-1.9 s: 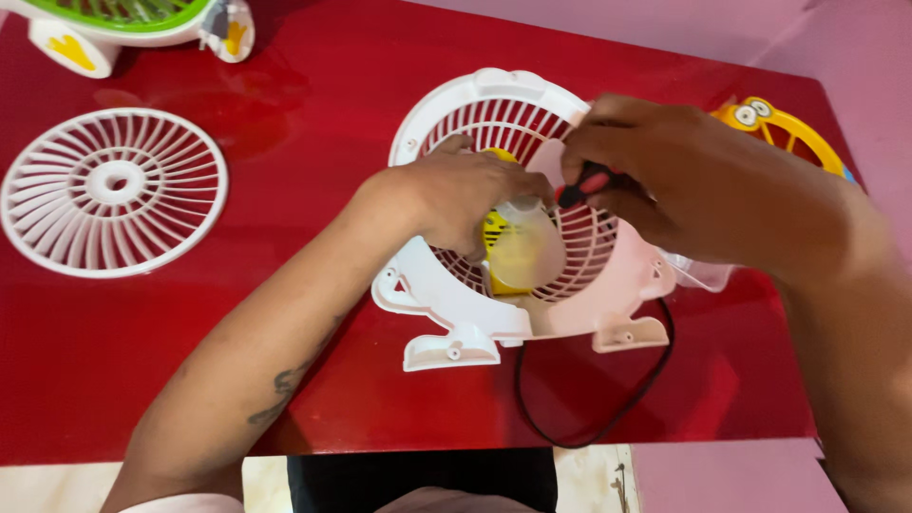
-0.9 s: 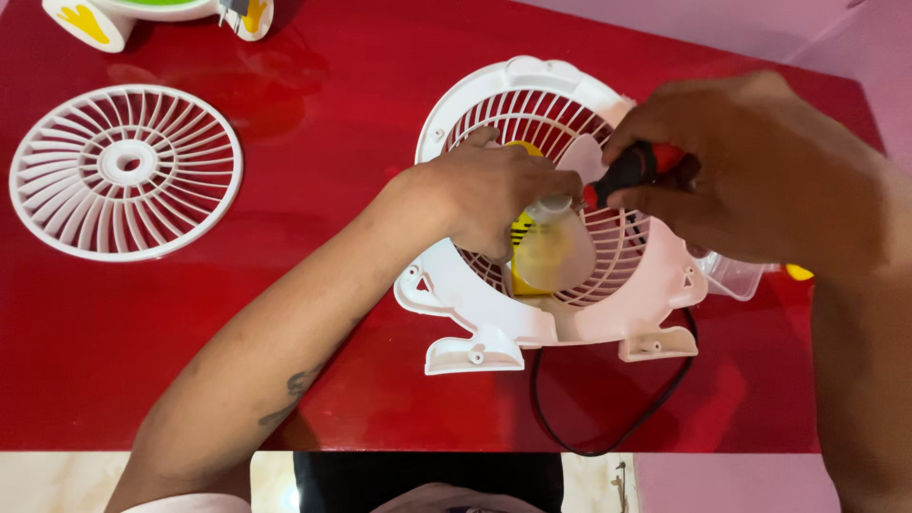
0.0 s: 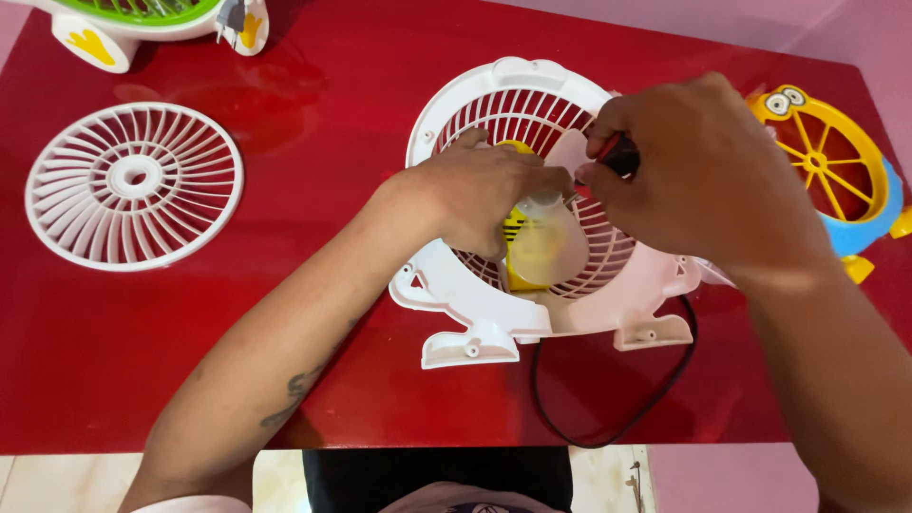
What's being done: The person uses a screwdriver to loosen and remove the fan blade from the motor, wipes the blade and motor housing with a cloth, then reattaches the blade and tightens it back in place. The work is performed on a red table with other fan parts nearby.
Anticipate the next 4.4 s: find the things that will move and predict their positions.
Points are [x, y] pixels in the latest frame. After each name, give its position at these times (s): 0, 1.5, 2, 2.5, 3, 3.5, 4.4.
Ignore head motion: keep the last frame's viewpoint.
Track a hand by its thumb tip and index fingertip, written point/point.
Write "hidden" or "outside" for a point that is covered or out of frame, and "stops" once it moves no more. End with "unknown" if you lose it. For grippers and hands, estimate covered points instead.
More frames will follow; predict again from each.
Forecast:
right hand: [589, 170]/[600, 142] [635, 194]/[613, 159] [612, 191]/[616, 143] [631, 178]/[605, 143] [593, 172]/[616, 144] [595, 192]/[612, 156] [578, 159]/[619, 143]

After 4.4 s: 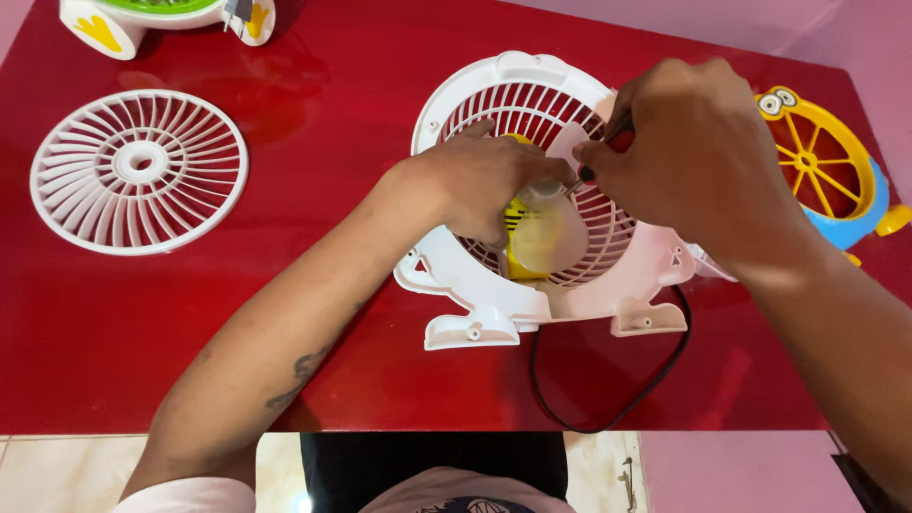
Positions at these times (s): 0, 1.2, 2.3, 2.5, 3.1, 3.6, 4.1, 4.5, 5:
red and black screwdriver: [607, 150] [598, 161] [568, 194] [581, 187] [566, 188] [583, 185] [586, 185] [635, 153] [554, 194]
translucent fan blade: [549, 200] [536, 199] [536, 208] [537, 210] [537, 210] [536, 206] [541, 210] [535, 199] [556, 222]
left hand: [488, 248]/[567, 188] [525, 264]/[553, 191] [533, 271]/[561, 194] [533, 269]/[559, 197] [539, 271]/[550, 198] [533, 267]/[565, 189] [545, 273]/[562, 187] [461, 232]/[549, 175] [487, 233]/[547, 172]
right hand: [578, 153]/[618, 138] [590, 182]/[593, 152] [613, 181]/[621, 178] [619, 201]/[636, 192] [610, 184]/[591, 176] [613, 192]/[611, 172] [609, 202]/[612, 178] [657, 161]/[623, 148] [579, 195]/[536, 178]

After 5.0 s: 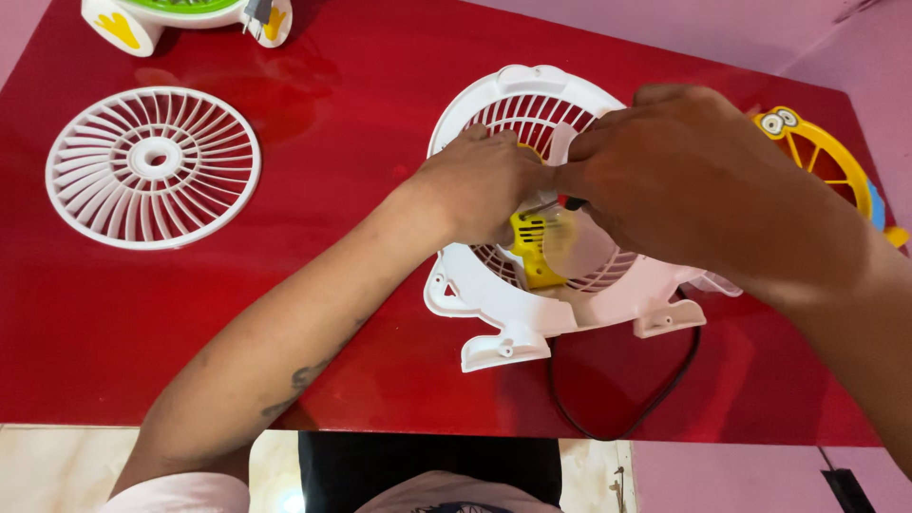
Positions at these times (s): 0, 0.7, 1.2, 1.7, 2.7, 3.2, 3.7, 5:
red and black screwdriver: [573, 201] [549, 198] [565, 180] [585, 169] [578, 185] [582, 176] [601, 160] [570, 184]
left hand: [501, 236]/[563, 178] [503, 242]/[549, 204] [517, 244]/[544, 196] [512, 240]/[552, 195] [503, 237]/[560, 183] [507, 237]/[563, 188] [508, 240]/[559, 190] [514, 234]/[550, 184]
right hand: [598, 203]/[555, 184] [604, 182]/[620, 183] [543, 184]/[547, 138] [572, 193]/[599, 160] [594, 218]/[584, 169] [591, 206]/[582, 146] [580, 176]/[627, 147] [563, 217]/[580, 173]

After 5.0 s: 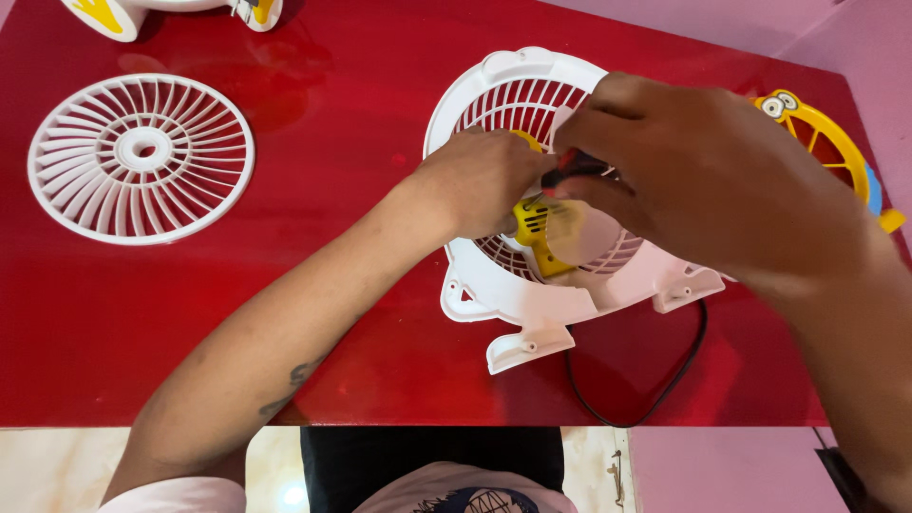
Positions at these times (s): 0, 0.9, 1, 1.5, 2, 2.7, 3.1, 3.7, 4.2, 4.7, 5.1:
red and black screwdriver: [570, 170] [603, 163] [598, 161] [586, 174] [561, 198] [568, 181] [549, 183] [564, 167] [582, 171] [566, 167] [582, 150]
white fan housing with yellow motor: [560, 201] [565, 205] [564, 207] [566, 213] [566, 221] [548, 216] [552, 216] [555, 213] [556, 211] stops
translucent fan blade: [573, 214] [581, 208] [580, 209] [581, 220] [569, 241] [562, 225] [560, 236] [563, 238] [568, 223] [564, 248] [570, 235]
left hand: [512, 223]/[548, 171] [505, 224]/[564, 169] [507, 224]/[560, 174] [514, 226]/[561, 169] [510, 232]/[531, 189] [499, 231]/[545, 182] [499, 229]/[545, 192] [499, 224]/[521, 195] [501, 224]/[519, 195] [502, 219]/[522, 185] [501, 223]/[515, 187]
right hand: [563, 204]/[580, 158] [591, 194]/[631, 138] [599, 187]/[657, 155] [592, 200]/[596, 165] [582, 223]/[554, 183] [571, 198]/[564, 177] [561, 191]/[591, 170] [539, 185]/[582, 158] [567, 206]/[559, 158] [537, 206]/[542, 143] [543, 189]/[574, 153]

